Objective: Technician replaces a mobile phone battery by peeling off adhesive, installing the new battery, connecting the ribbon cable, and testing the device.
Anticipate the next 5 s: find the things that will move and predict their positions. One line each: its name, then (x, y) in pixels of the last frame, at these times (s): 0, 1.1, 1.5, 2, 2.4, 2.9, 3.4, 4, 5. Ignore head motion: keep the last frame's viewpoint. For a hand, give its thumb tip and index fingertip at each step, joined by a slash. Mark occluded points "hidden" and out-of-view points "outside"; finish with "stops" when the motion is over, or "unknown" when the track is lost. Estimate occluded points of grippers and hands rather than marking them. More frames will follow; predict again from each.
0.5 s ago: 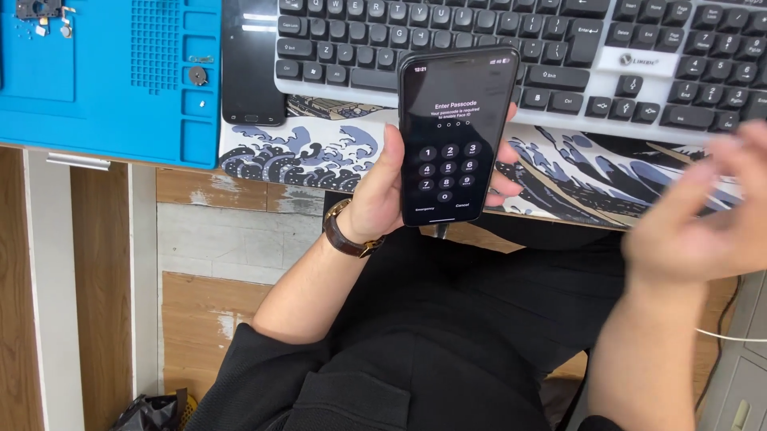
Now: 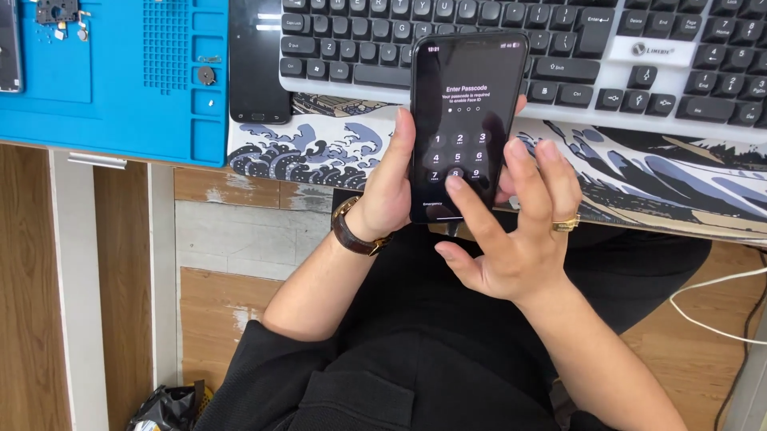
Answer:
black iPhone with lit screen: (466, 127) (443, 141) (458, 153) (450, 146) (445, 141) (445, 139) (446, 140) (452, 134) (443, 137)
left hand: (401, 111)/(493, 127) (376, 121)/(502, 105) (391, 143)/(504, 128) (390, 129)/(505, 113) (383, 120)/(502, 109) (390, 118)/(507, 114) (392, 121)/(512, 119) (400, 117)/(515, 113) (382, 121)/(498, 97)

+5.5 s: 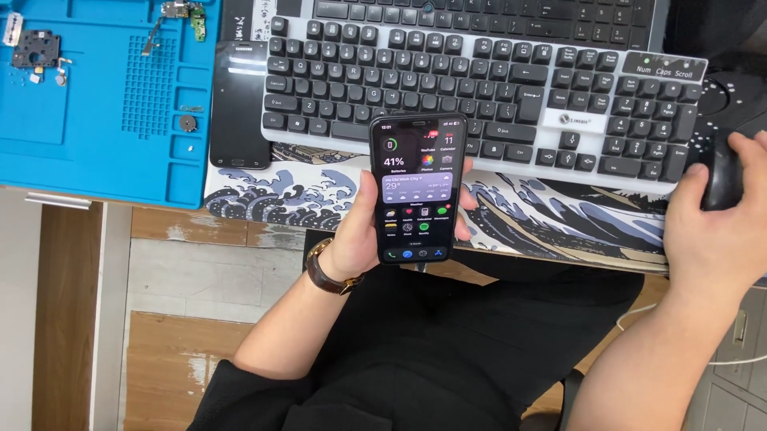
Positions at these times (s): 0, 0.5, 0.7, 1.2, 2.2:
left hand: (365, 175)/(467, 162) (366, 172)/(462, 159) (377, 172)/(456, 167) (367, 168)/(459, 165) (373, 175)/(461, 203)

